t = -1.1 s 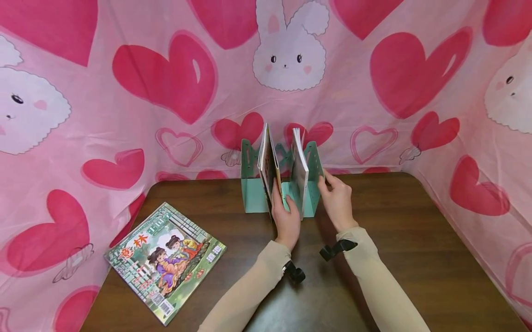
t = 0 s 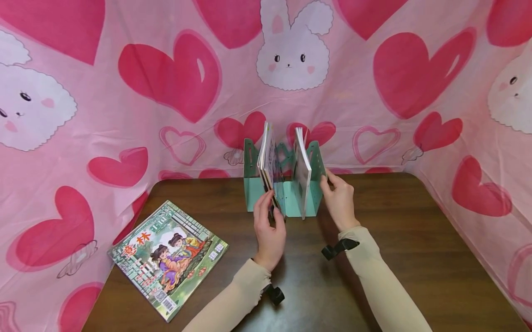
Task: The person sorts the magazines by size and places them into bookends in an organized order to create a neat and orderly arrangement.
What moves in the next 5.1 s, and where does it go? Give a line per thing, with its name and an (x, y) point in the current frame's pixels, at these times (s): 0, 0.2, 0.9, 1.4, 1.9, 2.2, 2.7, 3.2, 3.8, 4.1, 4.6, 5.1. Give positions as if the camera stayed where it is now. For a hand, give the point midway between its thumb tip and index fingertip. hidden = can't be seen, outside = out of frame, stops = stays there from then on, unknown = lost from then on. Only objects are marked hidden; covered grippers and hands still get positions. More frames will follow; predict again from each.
left hand: (275, 201) (268, 204) (236, 209) (206, 219) (181, 231) (168, 239) (149, 256) (144, 262) (135, 263) (138, 270) (143, 257) (145, 251)

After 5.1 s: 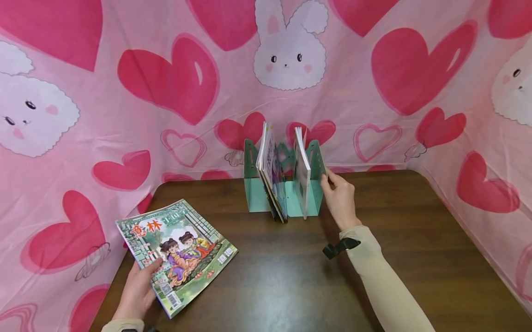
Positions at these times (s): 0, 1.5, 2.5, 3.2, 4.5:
green magazine with two cartoon girls: (176, 255) (186, 214) (213, 209) (236, 193) (243, 166)
left hand: (149, 251) (175, 228) (207, 230) (231, 214) (245, 190)

